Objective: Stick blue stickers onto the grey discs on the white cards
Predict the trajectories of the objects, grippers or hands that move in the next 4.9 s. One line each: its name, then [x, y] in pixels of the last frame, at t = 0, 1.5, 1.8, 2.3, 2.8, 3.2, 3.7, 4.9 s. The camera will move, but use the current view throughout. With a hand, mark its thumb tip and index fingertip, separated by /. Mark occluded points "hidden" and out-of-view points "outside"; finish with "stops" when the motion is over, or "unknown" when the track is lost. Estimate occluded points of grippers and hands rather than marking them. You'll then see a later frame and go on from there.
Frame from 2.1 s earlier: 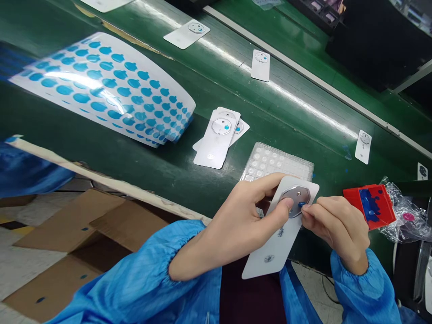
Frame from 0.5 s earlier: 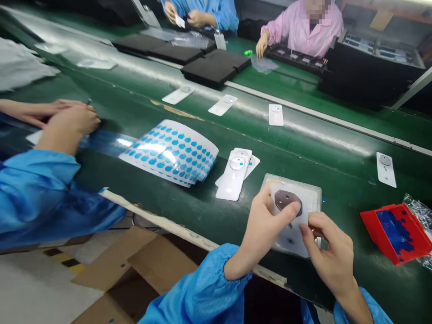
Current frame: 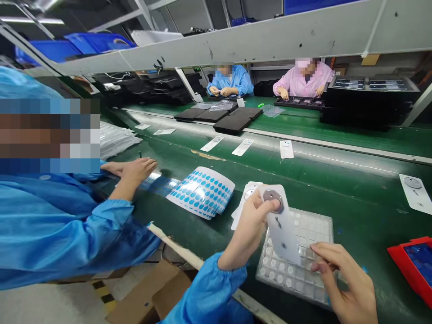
white card with grey disc: [280, 223] [308, 171] [312, 169] [313, 179] [311, 172] [306, 170] [309, 180] [313, 188]
left hand: [285, 201]/[279, 199] [318, 165]/[303, 161] [311, 165]/[310, 146] [303, 174]/[312, 171] [304, 168]/[312, 164] [306, 154]/[297, 129] [316, 162]/[317, 163] [319, 168]/[325, 172]
right hand: [323, 263]/[313, 254] [323, 177]/[320, 163] [334, 178]/[318, 160] [332, 182]/[314, 167] [329, 179]/[313, 162] [319, 170]/[315, 161] [333, 169]/[332, 158] [337, 180]/[331, 180]

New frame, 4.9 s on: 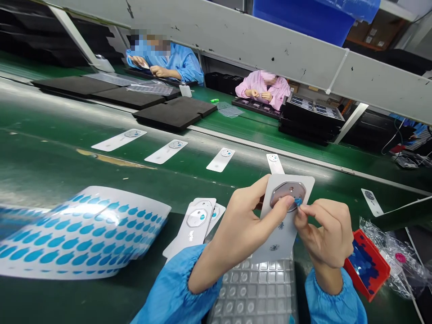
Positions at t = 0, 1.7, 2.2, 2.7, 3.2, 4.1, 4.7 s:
white card with grey disc: [282, 219] [262, 203] [260, 193] [262, 208] stops
white card with grey disc: [275, 165] [275, 165] [275, 165] [270, 153] [232, 178] [275, 192] [278, 184]
left hand: [288, 196]/[294, 200] [269, 182]/[263, 185] [261, 185]/[263, 178] [273, 177]/[269, 174] [277, 180]/[280, 187] [282, 194]/[279, 208] [284, 192]/[284, 205]
right hand: [302, 204]/[299, 208] [366, 259]/[368, 267] [297, 181]/[304, 176] [285, 179]/[289, 174] [288, 182]/[284, 176] [296, 190]/[291, 189] [295, 188]/[293, 193]

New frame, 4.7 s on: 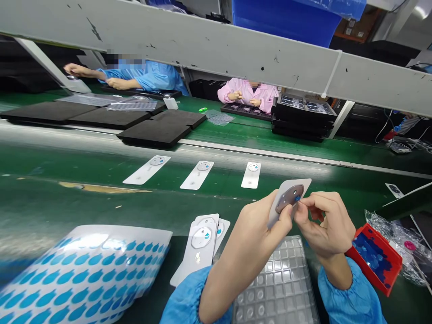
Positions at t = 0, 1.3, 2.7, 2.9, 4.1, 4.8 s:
white card with grey disc: [287, 207] [235, 300] outside outside outside outside
left hand: [291, 205]/[292, 218] [239, 270]/[235, 270] [271, 304]/[269, 302] [277, 299]/[272, 295] [264, 297]/[273, 293] [267, 302]/[275, 282]
right hand: [301, 198]/[300, 205] [366, 262]/[362, 244] [291, 307]/[276, 308] [288, 312]/[276, 307] [271, 288]/[276, 286] [268, 295]/[274, 292]

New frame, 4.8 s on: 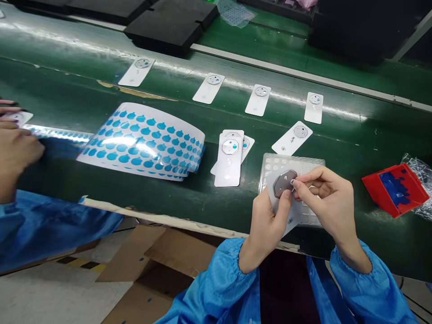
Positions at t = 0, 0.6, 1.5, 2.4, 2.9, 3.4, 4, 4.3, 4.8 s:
white card with grey disc: [285, 200] [287, 202] [294, 96] [325, 99] stops
white card with grey disc: [314, 107] [314, 107] [330, 104] [353, 112] [359, 150] [359, 147] [290, 206] [294, 221] [291, 225]
white card with grey disc: [258, 100] [258, 100] [258, 100] [227, 65] [234, 84] [230, 148] [231, 157] stops
white card with grey disc: [209, 88] [209, 88] [209, 88] [209, 88] [231, 77] [231, 151] hidden hidden hidden
left hand: [289, 189]/[297, 181] [296, 176]/[293, 187] [298, 93]/[293, 92] [259, 85]/[252, 75] [253, 89]/[245, 80] [238, 153]/[239, 139] [293, 177]/[297, 183] [299, 198]/[297, 218] [299, 202]/[293, 224]
right hand: [292, 184]/[296, 184] [307, 181]/[299, 189] [319, 125]/[323, 118] [365, 126]/[358, 129] [368, 179]/[353, 160] [356, 186]/[358, 159] [309, 210]/[305, 199] [311, 189]/[308, 192] [311, 193]/[308, 199]

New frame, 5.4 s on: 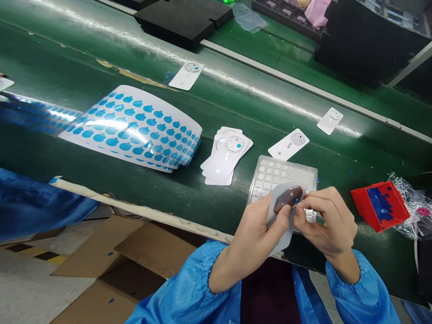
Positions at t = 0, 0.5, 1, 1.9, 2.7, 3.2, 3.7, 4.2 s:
white card with grey disc: [283, 216] [271, 211] [260, 203] [259, 207] [268, 211] [269, 209] [282, 97] [296, 97]
white card with grey disc: [186, 76] [186, 76] [186, 76] [186, 76] [186, 76] [186, 76] [186, 76] [227, 80]
left hand: [290, 204]/[294, 212] [280, 192]/[283, 192] [268, 182]/[270, 184] [267, 186]/[271, 194] [274, 196]/[283, 194] [280, 197]/[283, 201] [286, 90]/[283, 94] [249, 94]/[241, 87]
right hand: [298, 202]/[297, 210] [374, 202]/[380, 205] [372, 203]/[380, 192] [286, 188]/[284, 185] [280, 192]/[280, 190] [277, 193]/[296, 195] [345, 176]/[334, 177] [326, 180]/[320, 176]

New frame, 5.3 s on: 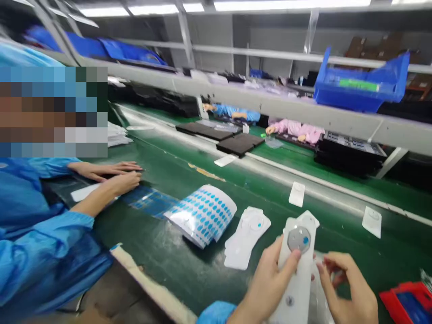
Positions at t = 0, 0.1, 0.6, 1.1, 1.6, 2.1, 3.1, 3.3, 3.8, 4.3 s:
white card with grey disc: [295, 268] [295, 269] [297, 273] [304, 279] [304, 279] [303, 282] [307, 262] [302, 253] [309, 274] [310, 268]
left hand: [300, 250]/[304, 248] [302, 254]/[304, 254] [304, 265]/[312, 260] [307, 273]/[309, 290] [310, 275]/[314, 283] [313, 268]/[313, 273] [305, 245]/[304, 249] [302, 254]/[304, 256] [308, 277]/[311, 266] [301, 280]/[311, 262]

